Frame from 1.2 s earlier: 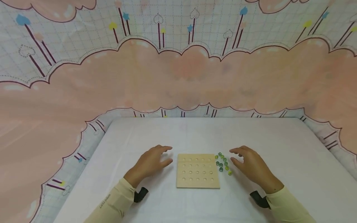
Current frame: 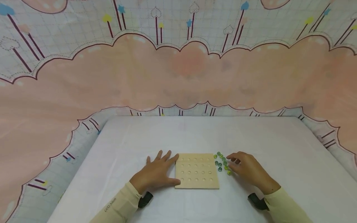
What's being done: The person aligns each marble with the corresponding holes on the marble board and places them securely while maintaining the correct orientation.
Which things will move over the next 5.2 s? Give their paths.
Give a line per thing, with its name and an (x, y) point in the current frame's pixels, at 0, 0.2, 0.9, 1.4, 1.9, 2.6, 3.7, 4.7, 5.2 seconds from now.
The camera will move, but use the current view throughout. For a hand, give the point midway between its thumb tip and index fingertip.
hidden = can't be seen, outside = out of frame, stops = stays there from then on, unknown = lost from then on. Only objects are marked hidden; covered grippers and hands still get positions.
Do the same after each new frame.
yellow-green glass marble: (229, 173) (229, 173) (229, 173) (229, 173) (229, 173) (229, 173) (228, 173) (226, 173) (222, 169)
right hand: (224, 163) (224, 164) (225, 168) (225, 170) (225, 173) (225, 174) (224, 174) (222, 174) (218, 170)

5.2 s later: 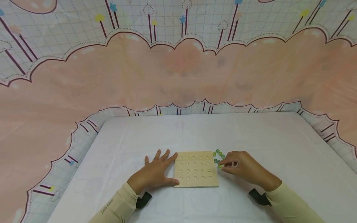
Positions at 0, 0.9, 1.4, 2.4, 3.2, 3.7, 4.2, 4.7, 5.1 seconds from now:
yellow-green glass marble: (220, 167) (211, 171) (210, 176) stops
right hand: (216, 168) (208, 172) (207, 177) (207, 180) (208, 179) (209, 178) (208, 178) (208, 177) (211, 169)

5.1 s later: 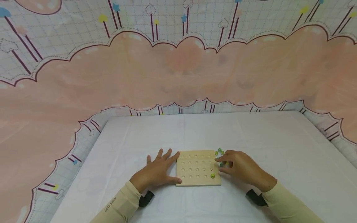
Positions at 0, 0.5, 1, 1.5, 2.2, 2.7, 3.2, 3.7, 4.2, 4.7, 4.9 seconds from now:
green glass marble: hidden (226, 159) (226, 159) (226, 159) (227, 159) (229, 161) (229, 161) (230, 158) (219, 159) (214, 163) (213, 165)
yellow-green glass marble: hidden hidden (227, 163) (227, 163) (228, 163) (227, 167) (226, 172) stops
right hand: (214, 167) (219, 161) (222, 159) (222, 160) (224, 160) (226, 162) (226, 161) (225, 160) (217, 161) (211, 165) (210, 166)

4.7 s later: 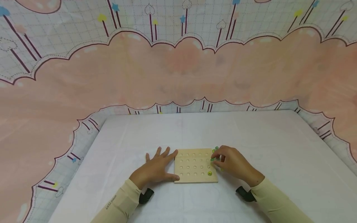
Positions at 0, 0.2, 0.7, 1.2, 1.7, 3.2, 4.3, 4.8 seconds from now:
right hand: (209, 162) (208, 163) (206, 165) (206, 167) (205, 167) (216, 156) (219, 157) (219, 158)

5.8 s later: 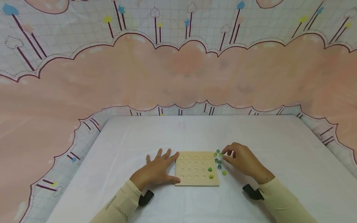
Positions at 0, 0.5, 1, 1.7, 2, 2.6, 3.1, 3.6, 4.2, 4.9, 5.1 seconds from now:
green glass marble: (223, 155) (219, 154) (213, 156) (209, 162) stops
right hand: (219, 157) (215, 156) (209, 157) (205, 163) (205, 164) (205, 165) (205, 163) (208, 160) (214, 156) (217, 156) (218, 157)

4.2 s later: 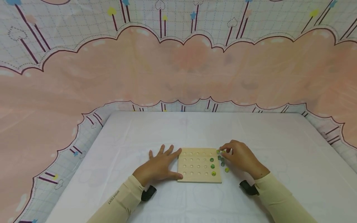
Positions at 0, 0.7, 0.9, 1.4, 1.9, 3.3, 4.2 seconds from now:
yellow-green glass marble: hidden (224, 152) (224, 152) (225, 153) (225, 153) (212, 152) (210, 153)
right hand: (217, 153) (221, 154) (221, 154) (222, 155) (221, 154) (209, 153) (207, 155)

